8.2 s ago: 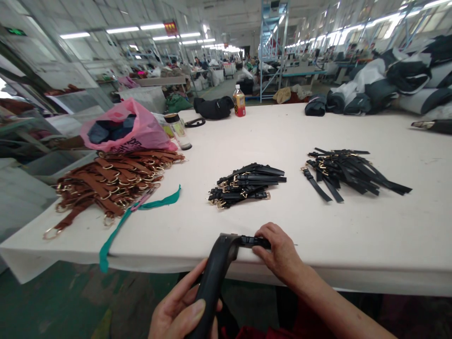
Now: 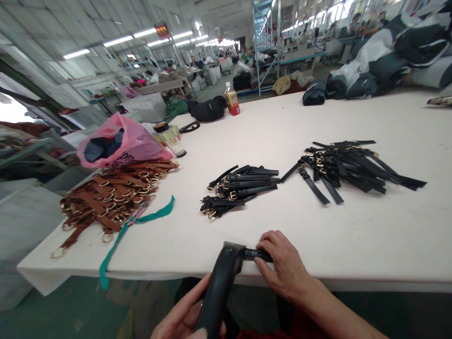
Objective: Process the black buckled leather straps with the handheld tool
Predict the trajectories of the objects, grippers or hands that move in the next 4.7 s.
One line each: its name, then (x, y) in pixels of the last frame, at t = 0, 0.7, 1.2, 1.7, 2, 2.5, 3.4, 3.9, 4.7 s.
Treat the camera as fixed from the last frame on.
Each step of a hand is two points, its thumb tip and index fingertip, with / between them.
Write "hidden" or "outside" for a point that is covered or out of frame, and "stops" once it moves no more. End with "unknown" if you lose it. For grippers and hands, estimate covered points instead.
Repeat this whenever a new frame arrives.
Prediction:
black handheld electric trimmer: hidden (201, 293) (198, 301) (203, 299) (201, 300) (197, 305) (199, 304) stops
right hand: (259, 261)/(257, 254) (259, 258)/(255, 257) (250, 257)/(251, 260) (244, 254)/(242, 254) (243, 253)/(243, 255) (238, 238)/(240, 241) (243, 250)/(239, 240) (252, 254)/(248, 251) (254, 255)/(249, 251)

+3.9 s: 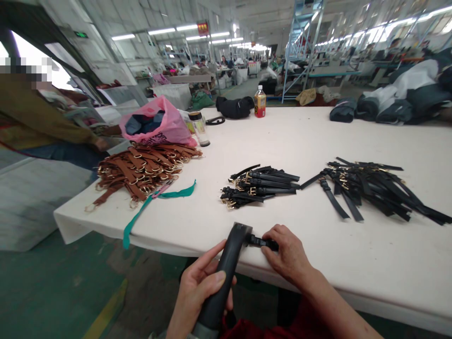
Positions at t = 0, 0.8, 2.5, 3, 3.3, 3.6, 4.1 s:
black handheld electric trimmer: (225, 273) (226, 276) hidden (238, 267) (244, 276) (254, 273) (226, 275)
left hand: (224, 269)/(226, 243) (223, 278)/(225, 248) unknown
right hand: (267, 247)/(263, 243) (269, 248)/(264, 244) (273, 249)/(271, 234) (273, 250)/(272, 235) (272, 250)/(272, 237) (272, 249)/(272, 238) (278, 253)/(272, 241)

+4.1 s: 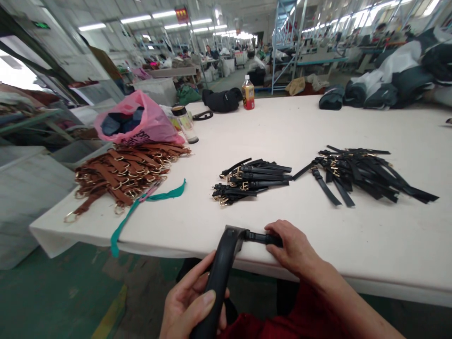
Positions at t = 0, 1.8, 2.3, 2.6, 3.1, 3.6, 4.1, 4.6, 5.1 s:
black handheld electric trimmer: (220, 276) hidden hidden hidden (230, 263) (230, 264) (230, 264) (229, 267) (229, 269)
black leather strap with gold buckle: hidden (240, 197) (250, 212) (270, 231) (273, 231) (272, 233) (275, 235) stops
right hand: (273, 247)/(266, 235) (240, 199)/(238, 193) (262, 214)/(249, 211) (292, 237)/(275, 233) (258, 233)/(258, 229) (270, 236)/(264, 232) (263, 232)/(258, 235) (258, 223)/(260, 229) (255, 218)/(258, 221)

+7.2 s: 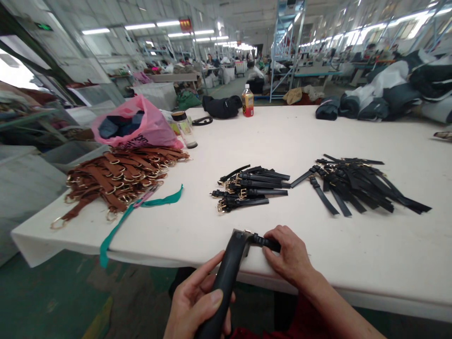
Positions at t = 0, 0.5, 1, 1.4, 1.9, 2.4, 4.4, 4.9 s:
black handheld electric trimmer: (225, 280) (227, 280) (226, 275) (224, 274) (253, 277) (231, 276) hidden hidden
black leather strap with gold buckle: hidden hidden hidden hidden hidden hidden (242, 202) (261, 244)
left hand: (220, 287)/(224, 252) (223, 290)/(226, 254) (230, 264)/(229, 238) (225, 274)/(223, 243) (257, 296)/(253, 256) (232, 281)/(229, 247) unknown
right hand: (268, 246)/(266, 243) (268, 246)/(266, 243) (269, 248)/(266, 242) (270, 248)/(267, 243) (270, 248)/(269, 234) (272, 249)/(269, 240) (237, 207)/(234, 206) (255, 247)/(252, 244)

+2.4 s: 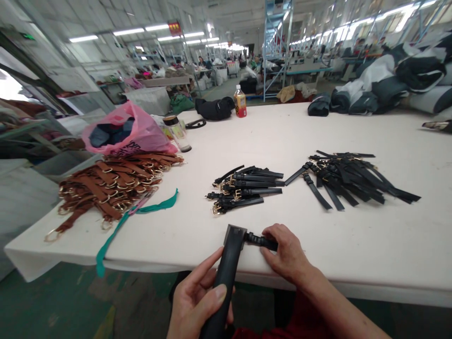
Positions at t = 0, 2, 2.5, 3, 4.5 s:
black handheld electric trimmer: (225, 277) hidden hidden (220, 275) (214, 281)
black leather strap with gold buckle: hidden (237, 203) (257, 243) (264, 247) (263, 246)
right hand: (268, 248)/(264, 239) (232, 208)/(229, 207) (251, 246)/(248, 244) (256, 249)/(253, 245) (252, 229)/(253, 235)

